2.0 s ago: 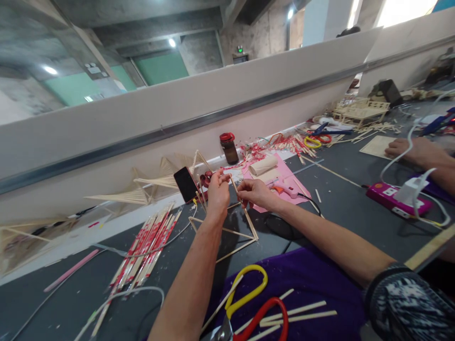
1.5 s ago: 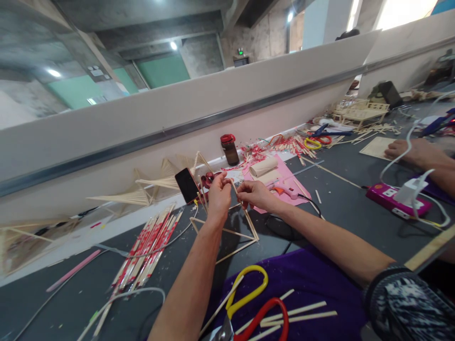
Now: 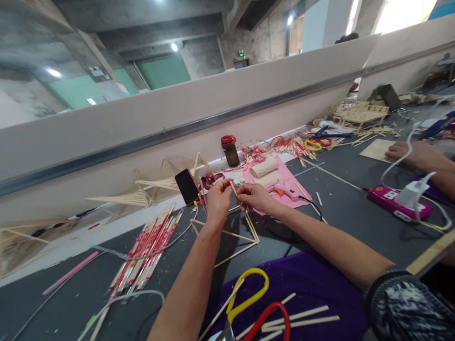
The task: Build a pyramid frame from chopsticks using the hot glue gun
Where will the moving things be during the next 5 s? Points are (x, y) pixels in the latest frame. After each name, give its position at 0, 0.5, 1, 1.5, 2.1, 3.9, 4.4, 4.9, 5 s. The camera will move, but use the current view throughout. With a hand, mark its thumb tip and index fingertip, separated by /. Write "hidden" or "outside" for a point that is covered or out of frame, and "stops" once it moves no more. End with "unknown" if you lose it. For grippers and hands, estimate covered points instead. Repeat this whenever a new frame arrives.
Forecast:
right hand: (238, 199)/(237, 199) (238, 198)/(238, 199) (239, 198)/(238, 199) (239, 198)/(238, 199) (240, 199)/(238, 200) (243, 186)/(241, 192) (233, 178)/(233, 183) stops

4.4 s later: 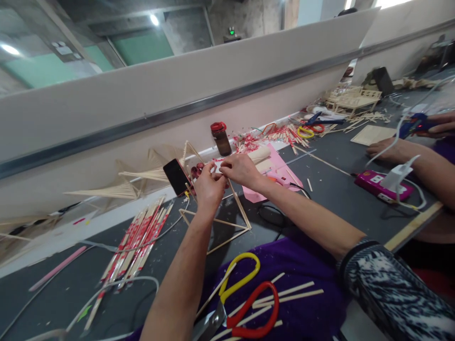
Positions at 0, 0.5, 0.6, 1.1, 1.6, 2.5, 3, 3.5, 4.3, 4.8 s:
left hand: (224, 177)/(216, 164) (222, 178)/(216, 163) (221, 179)/(215, 163) (221, 179)/(216, 163) (218, 183)/(216, 170) (232, 249)/(236, 244) (225, 253)/(231, 246) stops
right hand: (222, 167)/(223, 172) (223, 168)/(223, 174) (222, 169)/(223, 175) (222, 168)/(222, 174) (222, 166)/(224, 174) (255, 218)/(254, 221) (255, 230)/(255, 230) stops

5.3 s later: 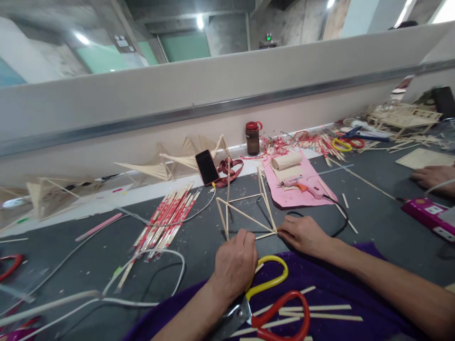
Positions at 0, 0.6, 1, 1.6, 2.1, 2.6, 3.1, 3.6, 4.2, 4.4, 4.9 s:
left hand: (249, 244)/(251, 246) (259, 250)/(255, 257) (255, 251)/(257, 246) (257, 242)/(260, 239) (259, 241)/(263, 236) (247, 244)/(253, 240) (250, 245)/(256, 240) (260, 241)/(263, 235) (263, 237)/(269, 231) (264, 241)/(262, 240) (256, 232)/(253, 222)
right hand: (280, 232)/(280, 234) (281, 232)/(280, 233) (282, 232)/(282, 233) (281, 231)/(281, 230) (278, 233)/(279, 231) (277, 233)/(280, 234) (277, 235)/(279, 235) (275, 237)/(276, 235) (275, 226)/(274, 227) (278, 227)/(276, 228) (278, 229)/(278, 230)

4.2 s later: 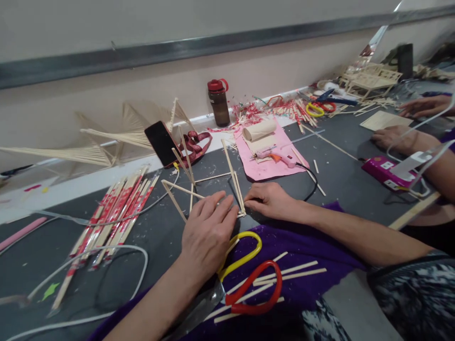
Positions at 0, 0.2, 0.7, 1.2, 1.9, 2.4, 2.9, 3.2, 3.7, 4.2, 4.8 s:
left hand: (232, 220)/(239, 212) (234, 224)/(233, 222) (226, 215)/(222, 204) (231, 213)/(227, 207) (230, 217)/(223, 204) (242, 210)/(235, 203) (243, 210)/(236, 203) stops

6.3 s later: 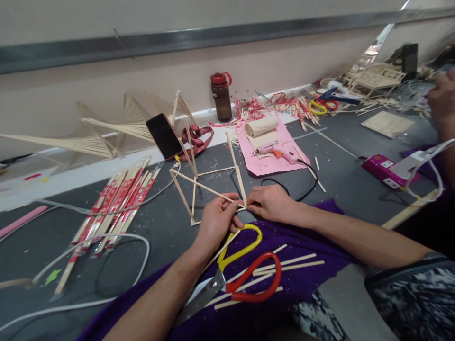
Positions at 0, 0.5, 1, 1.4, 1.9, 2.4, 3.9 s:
pink hot glue gun: (278, 151) (278, 151) (278, 151) (276, 149) (281, 145) (281, 128) (273, 194)
right hand: (249, 206)/(250, 207) (247, 206)/(249, 205) (252, 198)/(253, 199) (279, 153)/(285, 149) (282, 151)/(285, 147) (289, 137)/(289, 137) (281, 205)/(294, 214)

